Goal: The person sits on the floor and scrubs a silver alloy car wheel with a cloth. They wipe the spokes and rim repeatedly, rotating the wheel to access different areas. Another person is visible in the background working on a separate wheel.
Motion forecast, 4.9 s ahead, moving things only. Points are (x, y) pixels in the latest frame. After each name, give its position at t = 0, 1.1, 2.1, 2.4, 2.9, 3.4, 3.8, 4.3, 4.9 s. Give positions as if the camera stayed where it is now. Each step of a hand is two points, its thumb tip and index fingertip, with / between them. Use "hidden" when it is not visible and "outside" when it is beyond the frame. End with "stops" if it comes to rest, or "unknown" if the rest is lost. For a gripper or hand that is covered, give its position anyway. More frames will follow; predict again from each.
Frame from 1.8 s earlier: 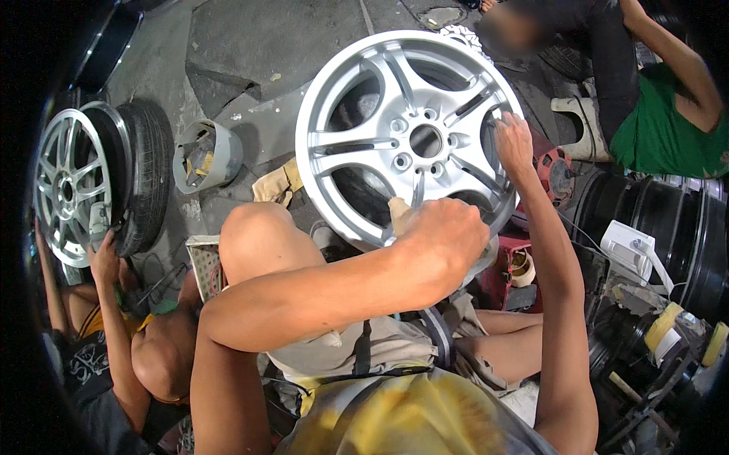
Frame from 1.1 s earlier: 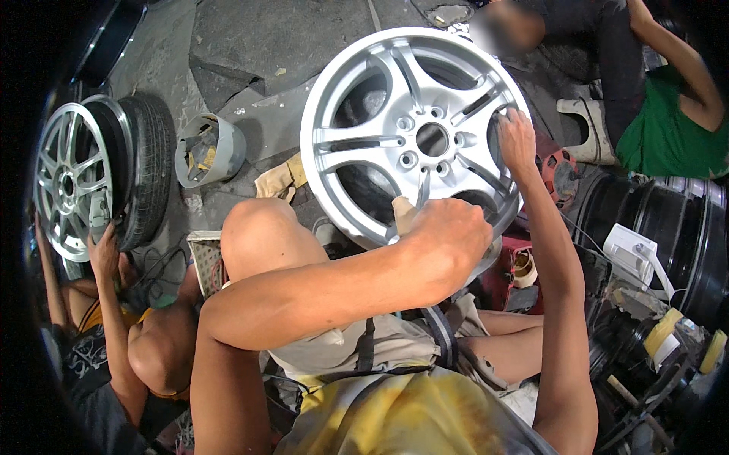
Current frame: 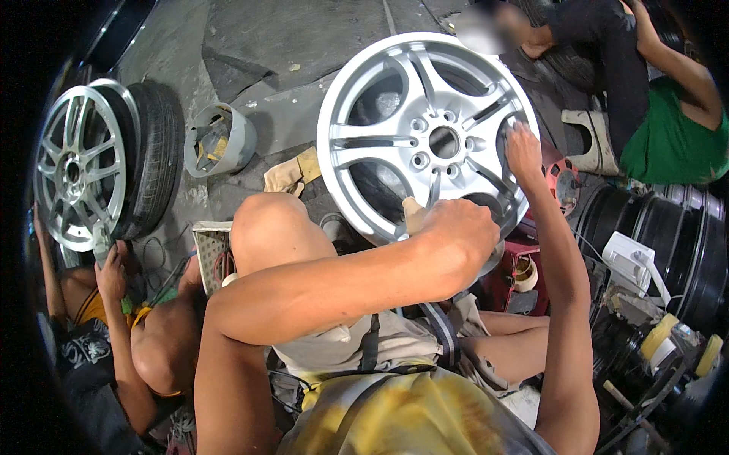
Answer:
silver five-double-spoke alloy wheel: (433, 142) (434, 145) (417, 137) (433, 142) (430, 139) (447, 147) (439, 160) stops
small beige cloth: (413, 213) hidden hidden hidden hidden hidden hidden (443, 140) (456, 226)
dark gray sandpaper piece: (511, 123) (567, 170) (578, 258) (569, 247) (482, 247) (510, 226) (530, 210) hidden hidden
left hand: (455, 251)/(458, 250) (485, 192)/(479, 188) (507, 144)/(505, 143) (519, 118)/(507, 109) (375, 99)/(362, 107) (401, 176)/(386, 173) (385, 181)/(380, 169) (476, 148)/(433, 151) (485, 182)/(450, 184)
right hand: (510, 139)/(510, 137) (566, 172)/(568, 170) (578, 255)/(580, 249) (569, 246)/(574, 241) (484, 239)/(476, 238) (536, 194)/(528, 197) (530, 208)/(534, 196) (461, 242)/(472, 239) (491, 251)/(496, 250)

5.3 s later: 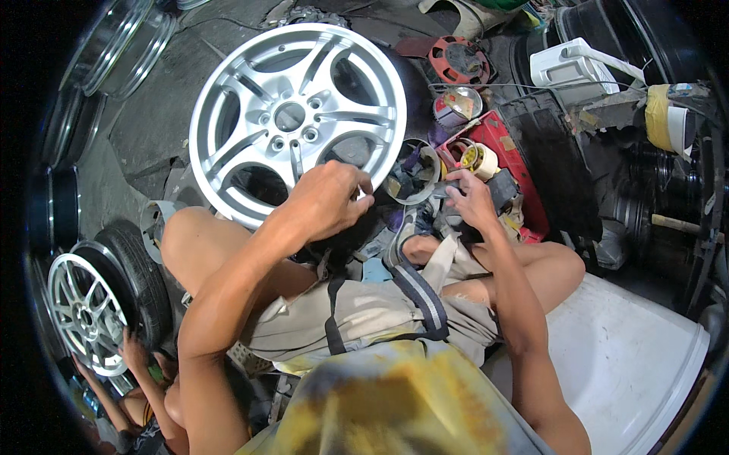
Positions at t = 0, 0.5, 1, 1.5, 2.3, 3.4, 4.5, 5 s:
small beige cloth: (358, 193) (348, 172) (339, 148) (299, 152) (275, 132) (198, 121) (377, 119) (383, 120)
dark gray sandpaper piece: hidden (462, 187) (427, 169) hidden hidden hidden hidden hidden
left hand: (366, 200)/(362, 192) (376, 214)/(373, 208) (361, 150)/(349, 149) (318, 147)/(309, 149) (294, 127)/(283, 130) (203, 127)/(200, 103) (377, 132)/(387, 118) (378, 130)/(386, 112)
right hand: (451, 187)/(452, 181) (466, 189)/(469, 184) (422, 181)/(425, 176) (414, 171)/(416, 176) (412, 185)/(416, 179) (402, 191)/(405, 188) (396, 197)/(401, 194) (399, 187)/(403, 184)

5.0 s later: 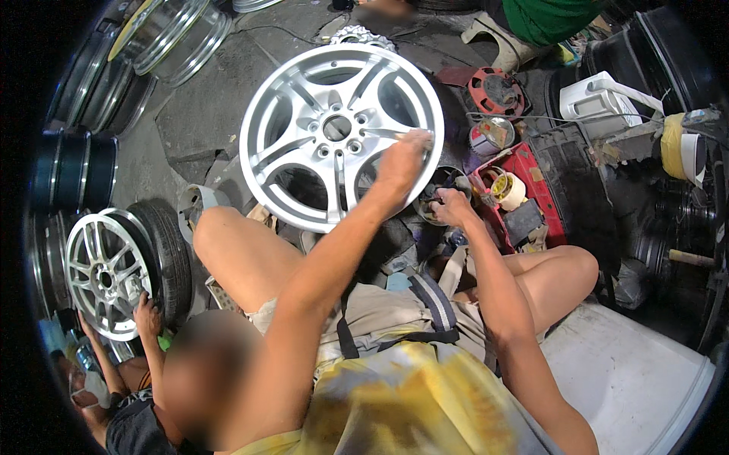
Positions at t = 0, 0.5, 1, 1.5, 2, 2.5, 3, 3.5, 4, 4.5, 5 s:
small beige cloth: (423, 141) hidden hidden hidden hidden (423, 200) (333, 149) (239, 145) (237, 132) (259, 135) hidden
dark gray sandpaper piece: hidden hidden hidden hidden hidden (454, 204) (374, 187) (318, 213) (321, 216) (311, 212) (320, 211)
left hand: (418, 150)/(427, 134) (382, 211)/(384, 207) (291, 213)/(296, 209) (297, 209)/(298, 207) (300, 222)/(300, 217) (414, 209)/(415, 190) (334, 162)/(337, 153) (241, 146)/(244, 143) (238, 132)/(240, 128) (258, 140)/(261, 137) (296, 190)/(303, 183)
right hand: (432, 207)/(436, 204) (431, 215)/(430, 208) (439, 215)/(438, 213) (433, 218)/(438, 213) (441, 212)/(444, 207) (453, 202)/(460, 200) (379, 179)/(385, 171) (324, 209)/(321, 208) (323, 210)/(321, 211) (317, 208)/(315, 206) (323, 210)/(321, 208)

